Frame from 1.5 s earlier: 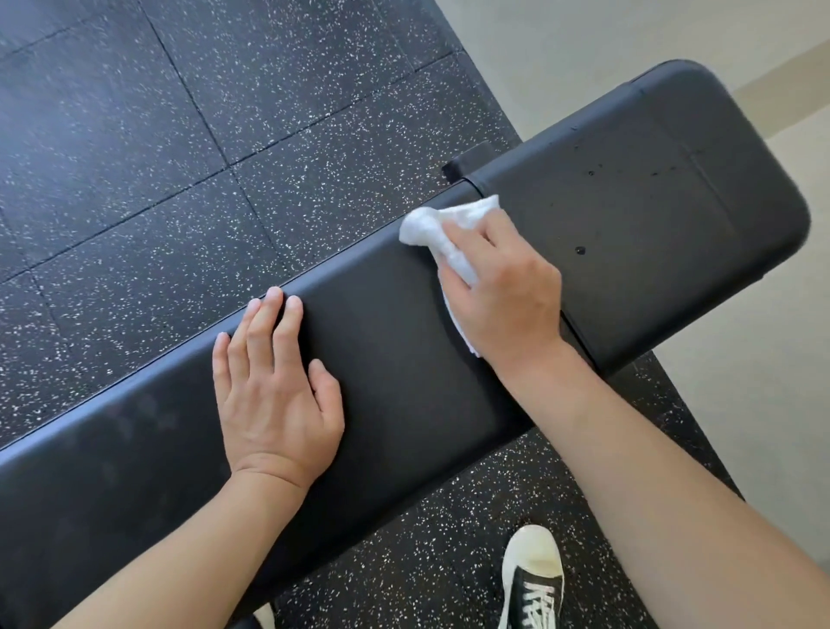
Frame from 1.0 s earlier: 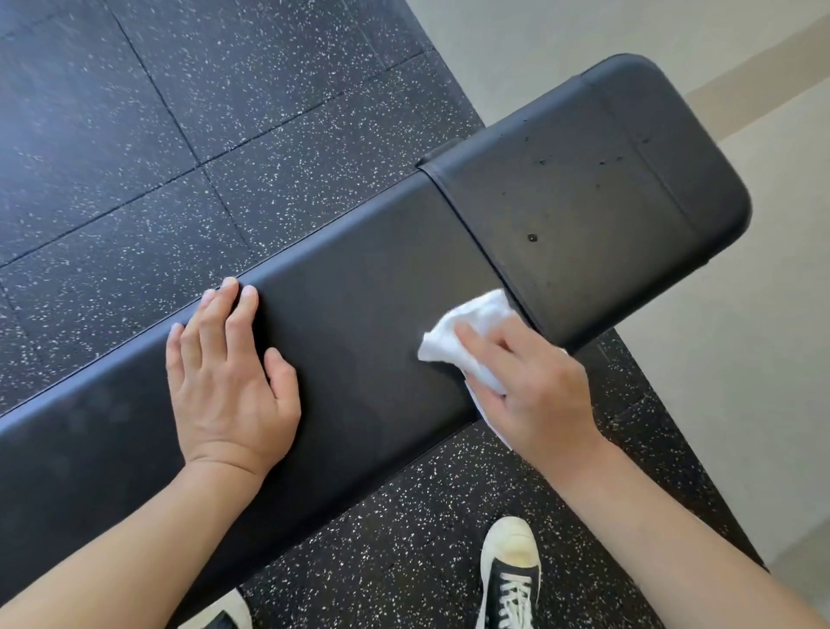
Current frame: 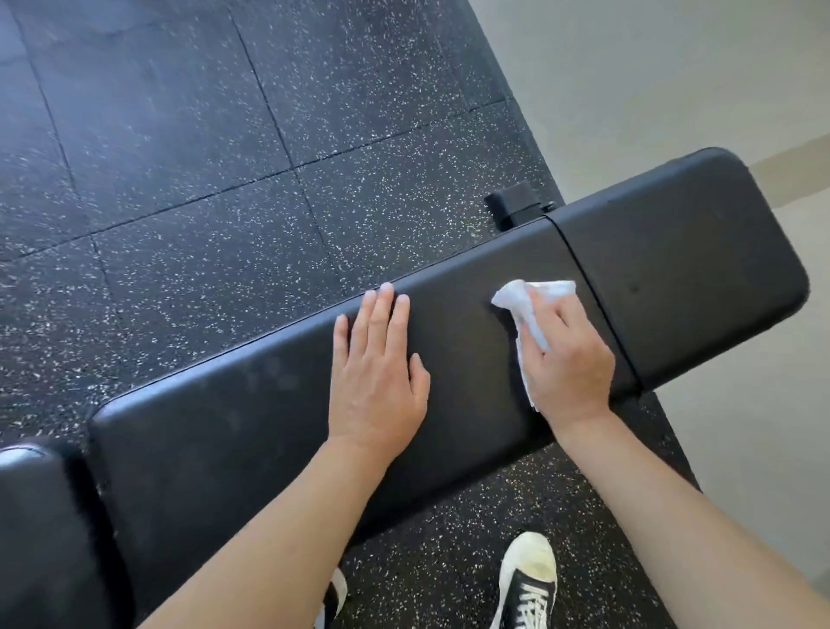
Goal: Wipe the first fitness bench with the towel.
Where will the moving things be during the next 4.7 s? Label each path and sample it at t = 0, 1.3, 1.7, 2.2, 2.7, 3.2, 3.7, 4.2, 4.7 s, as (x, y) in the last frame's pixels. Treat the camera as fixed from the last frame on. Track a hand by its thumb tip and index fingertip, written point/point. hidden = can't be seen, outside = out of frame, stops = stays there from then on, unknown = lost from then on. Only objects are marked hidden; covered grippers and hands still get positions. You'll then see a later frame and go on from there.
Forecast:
white towel: (532, 318) (225, 349) (506, 228) (364, 272) (403, 260) (152, 363) (233, 454) (307, 436) (579, 351)
left hand: (407, 355)/(398, 299) (188, 436)/(171, 393) (335, 330)/(322, 307) (334, 332)/(314, 315) (308, 350)/(291, 320) (108, 455)/(85, 415) (111, 479)/(114, 434) (244, 462)/(252, 443) (462, 386)/(481, 350)
right hand: (530, 321)/(533, 293) (207, 345)/(234, 351) (494, 212)/(520, 234) (358, 273)/(360, 275) (381, 246)/(420, 268) (123, 357)/(168, 375) (249, 460)/(206, 428) (301, 451)/(293, 420) (585, 361)/(585, 340)

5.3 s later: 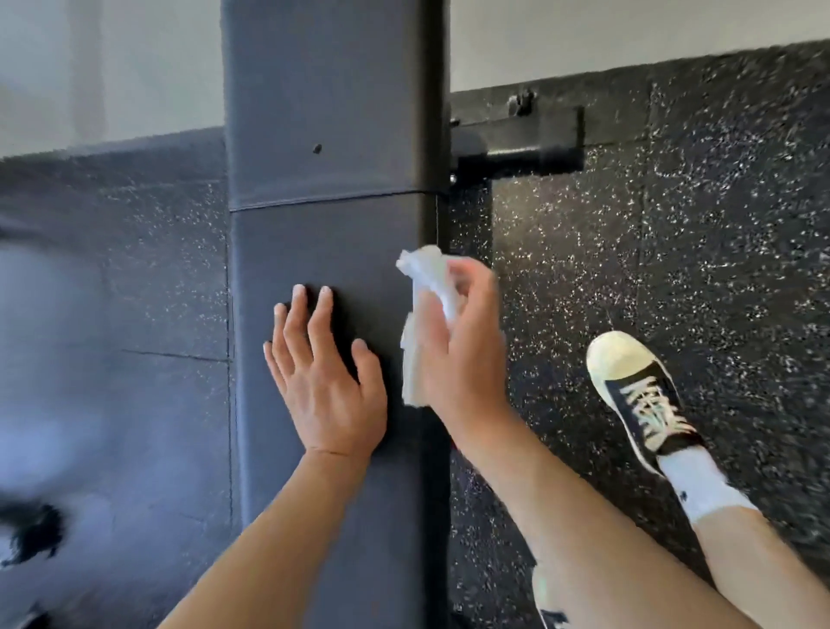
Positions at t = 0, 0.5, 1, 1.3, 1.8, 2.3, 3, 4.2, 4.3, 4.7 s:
white towel: (428, 305) (437, 403) (437, 319) (445, 245) (436, 529) (438, 403) (440, 459) (433, 628) (414, 561) (295, 317)
left hand: (352, 345)/(323, 294) (351, 346)/(321, 294) (356, 349)/(321, 297) (357, 348)/(324, 293) (372, 506)/(364, 444) (370, 544)/(363, 486) stops
right hand: (428, 286)/(440, 266) (432, 390)/(438, 370) (432, 302)/(447, 289) (441, 236)/(454, 242) (432, 509)/(446, 490) (441, 395)/(450, 394) (447, 452)/(455, 444) (424, 618)/(435, 606) (409, 565)/(415, 555) (306, 323)/(293, 309)

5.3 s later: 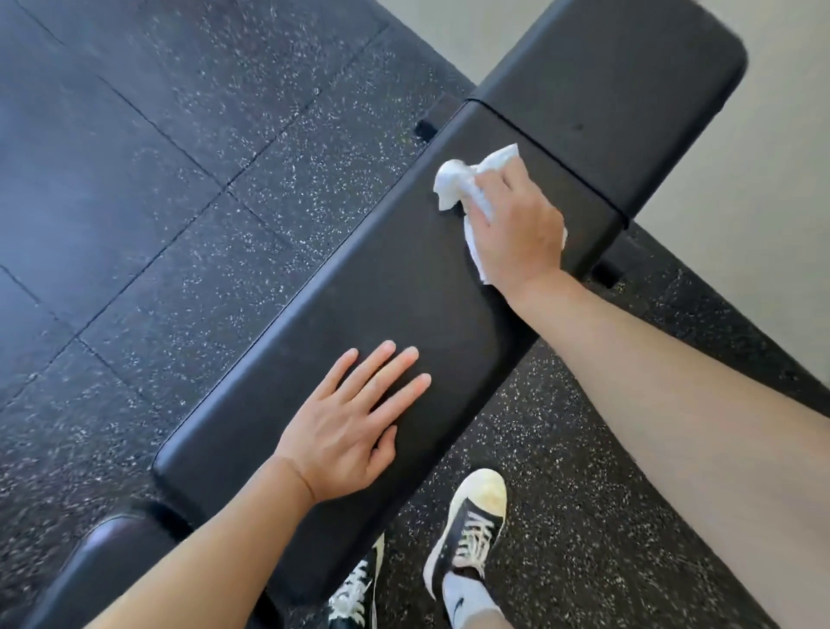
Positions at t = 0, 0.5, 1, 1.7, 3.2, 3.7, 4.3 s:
white towel: (480, 195) (478, 213) (429, 220) (579, 130) (606, 71) (554, 20) (532, 103)
left hand: (384, 425)/(418, 371) (395, 425)/(421, 376) (375, 257)/(367, 225) (475, 133)/(437, 138) stops
right hand: (477, 193)/(479, 189) (497, 218)/(473, 203) (432, 230)/(418, 219) (576, 130)/(579, 124) (612, 63)/(616, 68) (560, 9)/(544, 19) (548, 108)/(533, 101)

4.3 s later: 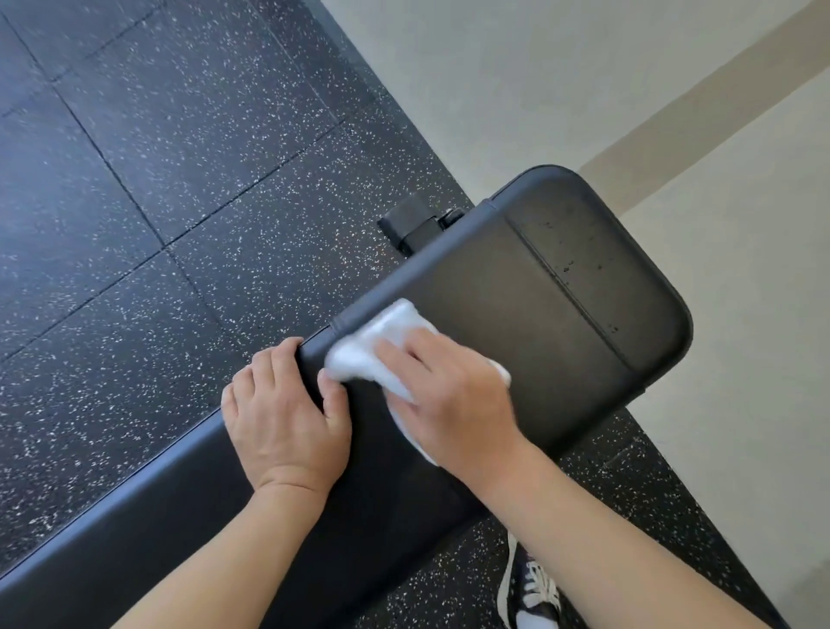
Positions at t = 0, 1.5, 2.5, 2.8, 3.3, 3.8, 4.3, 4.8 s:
white towel: (392, 357) (354, 304) (450, 254) (312, 329) (389, 280) (452, 231) (431, 296) (516, 462)
left hand: (320, 374)/(291, 349) (320, 374)/(289, 351) (318, 372)/(290, 349) (319, 374)/(294, 362) (321, 377)/(294, 351) (320, 377)/(293, 349) (329, 376)/(323, 319) (424, 462)/(480, 426)
right hand: (411, 367)/(394, 354) (353, 317)/(357, 313) (456, 261)/(457, 250) (286, 329)/(318, 330) (360, 253)/(392, 265) (450, 222)/(470, 234) (442, 303)/(430, 285) (507, 469)/(521, 437)

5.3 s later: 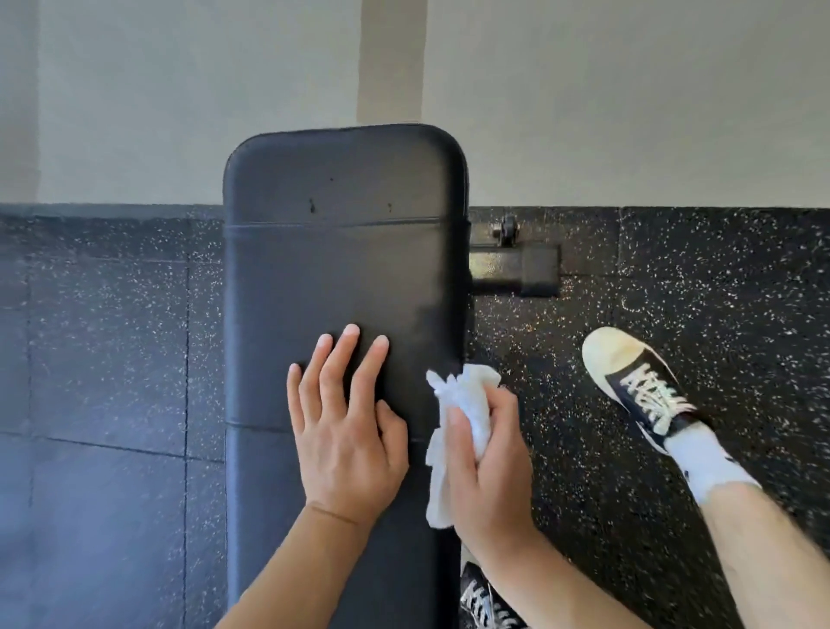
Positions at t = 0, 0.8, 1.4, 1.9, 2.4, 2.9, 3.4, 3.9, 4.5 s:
white towel: (459, 421) (454, 394) (327, 280) (431, 226) (205, 198) (354, 161) (258, 195) (188, 205) (224, 182)
left hand: (376, 403)/(374, 339) (376, 402)/(370, 340) (375, 407)/(368, 344) (269, 312)/(227, 283) (257, 301)/(231, 302) (259, 303)/(231, 303) stops
right hand: (451, 406)/(456, 389) (448, 394)/(449, 379) (336, 294)/(330, 284) (437, 234)/(439, 223) (182, 193)/(200, 187) (343, 155)/(371, 153) (271, 195)/(267, 199) (194, 209)/(188, 213) (199, 186)/(232, 177)

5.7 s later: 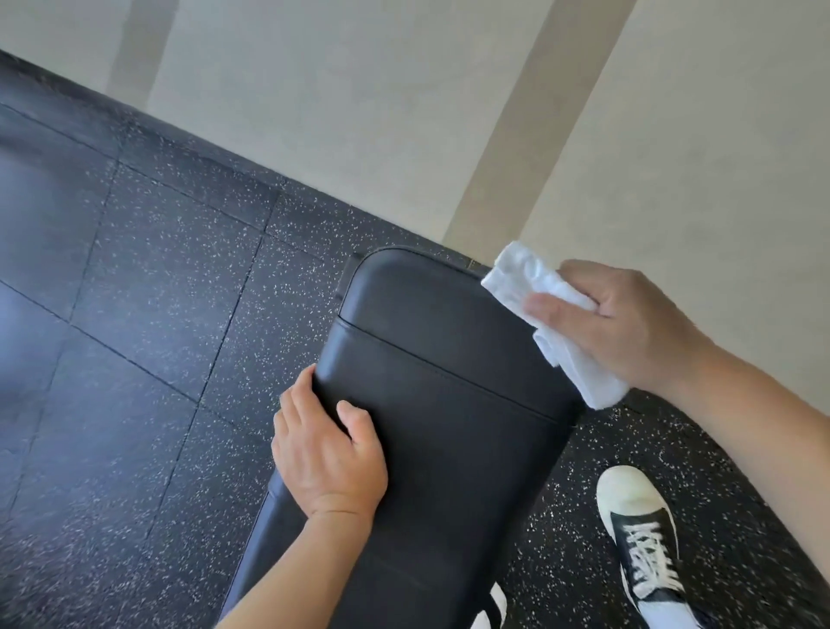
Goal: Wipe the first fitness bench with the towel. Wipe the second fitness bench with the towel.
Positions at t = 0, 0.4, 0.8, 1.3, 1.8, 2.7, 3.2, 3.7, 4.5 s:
white towel: (551, 315) (443, 270) (567, 332) (549, 450) (447, 353) (300, 546) (230, 627) outside outside
left hand: (344, 406)/(312, 374) (342, 404)/(308, 373) (344, 405)/(308, 372) (342, 406)/(312, 374) (344, 405)/(317, 374) (259, 562)/(259, 524) outside/(237, 614) outside/(227, 608) outside
right hand: (523, 300)/(564, 329) (424, 255)/(465, 276) (568, 309)/(573, 318) (544, 450)/(558, 447) (427, 363)/(452, 356) (316, 552)/(307, 541) outside/(236, 625) outside outside

